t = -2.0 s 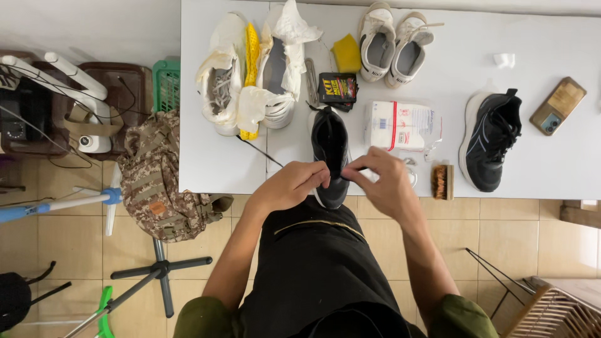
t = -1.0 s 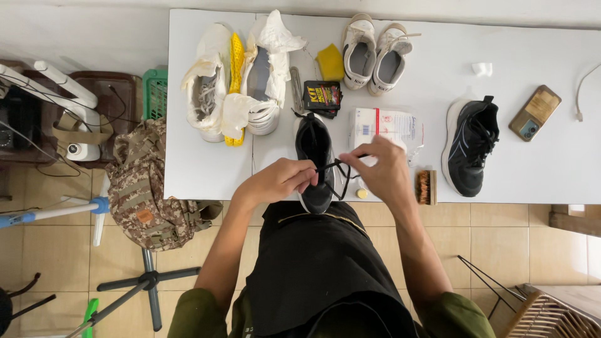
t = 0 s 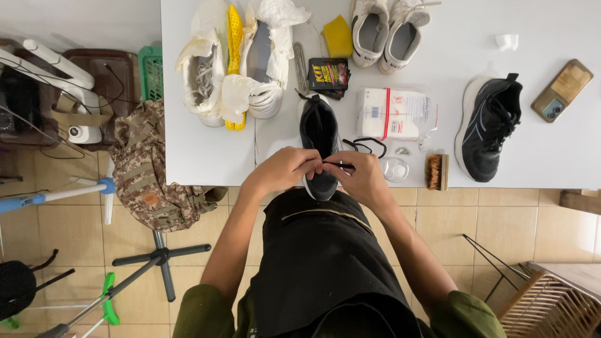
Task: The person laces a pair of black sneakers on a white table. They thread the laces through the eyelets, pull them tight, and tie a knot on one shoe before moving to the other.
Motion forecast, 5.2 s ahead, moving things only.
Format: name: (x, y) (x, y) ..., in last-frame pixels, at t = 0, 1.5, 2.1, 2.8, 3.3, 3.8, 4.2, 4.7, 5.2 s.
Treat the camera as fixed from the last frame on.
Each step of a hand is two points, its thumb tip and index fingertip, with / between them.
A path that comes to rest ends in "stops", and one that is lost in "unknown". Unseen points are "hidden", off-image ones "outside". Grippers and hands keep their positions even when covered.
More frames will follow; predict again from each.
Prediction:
black sneaker: (319, 146) (319, 147) (321, 147) (320, 155) (322, 160) (322, 160) (322, 160) (323, 156) (321, 149)
black shoelace: (347, 155) (361, 151) (361, 151) (299, 122) (334, 123) (343, 146) (346, 148) (350, 168) (348, 144)
left hand: (318, 162)/(321, 173) (320, 166)/(314, 157) (312, 152)/(315, 154) (290, 116)/(291, 109) (308, 127)/(299, 116) (319, 135)/(315, 124) (324, 138)/(318, 122) (346, 181)/(307, 121) (327, 191)/(314, 144)
right hand: (322, 165)/(321, 157) (316, 173)/(322, 166) (316, 180)/(324, 168) (307, 123)/(317, 119) (348, 123)/(333, 139) (325, 137)/(328, 135) (324, 136)/(326, 132) (346, 122)/(341, 126) (364, 55)/(365, 64)

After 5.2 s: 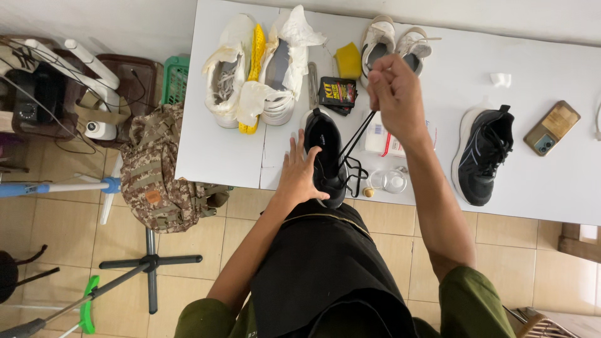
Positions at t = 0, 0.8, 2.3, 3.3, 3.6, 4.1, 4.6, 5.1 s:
black sneaker: (326, 158) (334, 143) (309, 154) (315, 158) stops
black shoelace: (352, 148) (342, 156) (310, 171) (350, 116) (318, 132) (332, 138) (325, 138) (321, 134)
left hand: (328, 200)/(319, 153) (331, 149)/(315, 142) (302, 208)/(291, 154) (306, 209)/(293, 161) (315, 198)/(301, 153) (316, 193)/(313, 153) stops
right hand: (372, 70)/(372, 78) (344, 150)/(354, 156) (316, 170)/(311, 169) (367, 108)/(366, 109) (334, 159)/(332, 130) (314, 173)/(320, 165) (329, 164)/(334, 166) (322, 152)/(331, 152)

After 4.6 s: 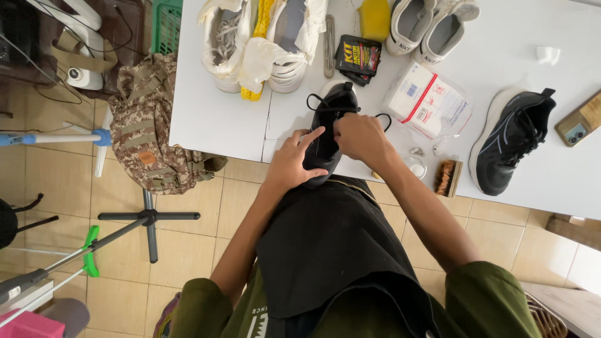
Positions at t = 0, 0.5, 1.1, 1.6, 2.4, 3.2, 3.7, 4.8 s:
black sneaker: (328, 134) (328, 133) (328, 133) (334, 139) (353, 206) (353, 206) (353, 206) (336, 134)
black shoelace: (338, 110) (335, 105) (337, 101) (375, 136) (418, 215) outside outside (370, 124)
left hand: (325, 174)/(322, 127) (325, 173)/(323, 127) (325, 173)/(323, 127) (319, 107)/(334, 98) (357, 156)/(350, 198) unknown
right hand: (340, 140)/(346, 143) (334, 126)/(344, 127) (334, 114)/(341, 121) (324, 191)/(342, 188) (470, 189)/(451, 182) unknown

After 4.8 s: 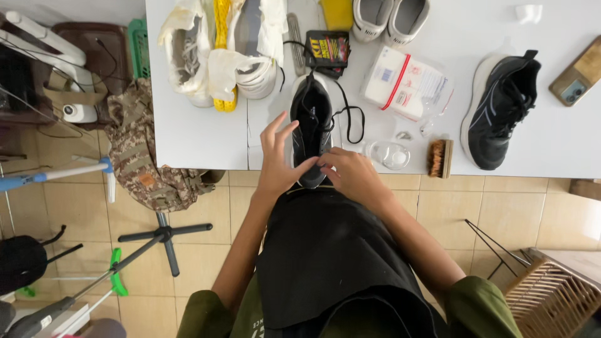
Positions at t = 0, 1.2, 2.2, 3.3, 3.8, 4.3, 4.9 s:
black sneaker: (312, 130) (308, 129) (309, 132) (310, 129) (309, 129) (308, 134) (310, 184)
black shoelace: (346, 115) (319, 146) (320, 122) (316, 111) (316, 126) (333, 136) (329, 131)
left hand: (319, 156)/(298, 121) (318, 161)/(311, 159) (316, 159)/(307, 160) (312, 170)/(309, 148) (311, 169)/(306, 141) (307, 177)/(303, 181) (317, 211)/(335, 217)
right hand: (322, 171)/(321, 166) (323, 139)/(322, 128) (312, 123)/(317, 119) (307, 148)/(316, 149) (316, 137)/(323, 140) (331, 146)/(333, 111) (333, 123)/(333, 120)

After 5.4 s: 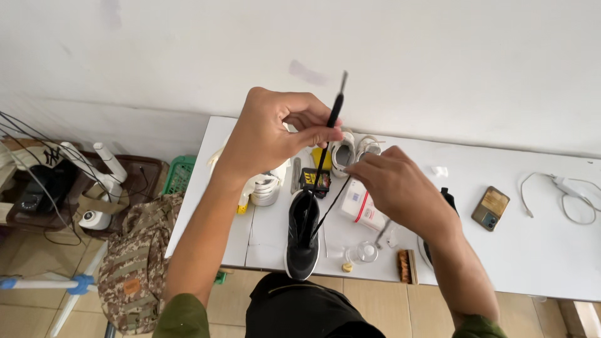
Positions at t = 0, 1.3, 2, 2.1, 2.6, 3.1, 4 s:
black shoelace: (324, 160) (338, 178) (325, 230) (325, 231) (315, 230) (309, 230) (307, 233)
left hand: (345, 139)/(340, 127) (317, 118)/(315, 112) (311, 263)/(294, 223) (311, 261)/(296, 224) (309, 255)/(300, 242) (301, 253)/(298, 258) (306, 263)/(301, 252)
right hand: (352, 174)/(354, 179) (351, 132)/(348, 129) (307, 254)/(305, 253) (306, 252)/(305, 254) (308, 233)/(305, 220) (307, 237)/(308, 231) (308, 224)/(316, 230)

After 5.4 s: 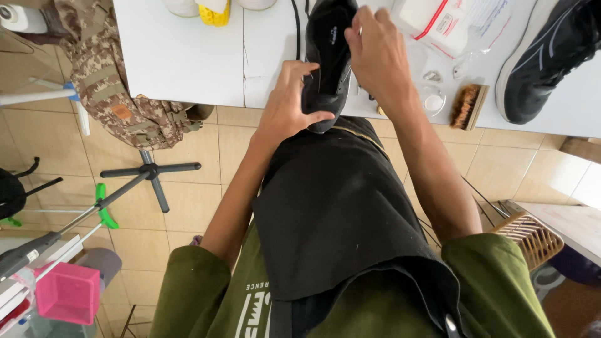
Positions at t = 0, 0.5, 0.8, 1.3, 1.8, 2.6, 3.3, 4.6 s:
black sneaker: (328, 61) (329, 63) (327, 61) (358, 159) (358, 159) (358, 159) (358, 159) (329, 56)
black shoelace: (353, 52) (350, 131) (356, 101) (476, 211) hidden hidden hidden (369, 47)
left hand: (336, 115)/(318, 65) (332, 97)/(342, 86) (316, 98)/(315, 82) (252, 123)/(284, 167) unknown
right hand: (350, 29)/(356, 31) (357, 181)/(365, 185) (404, 140)/(400, 143) outside unknown

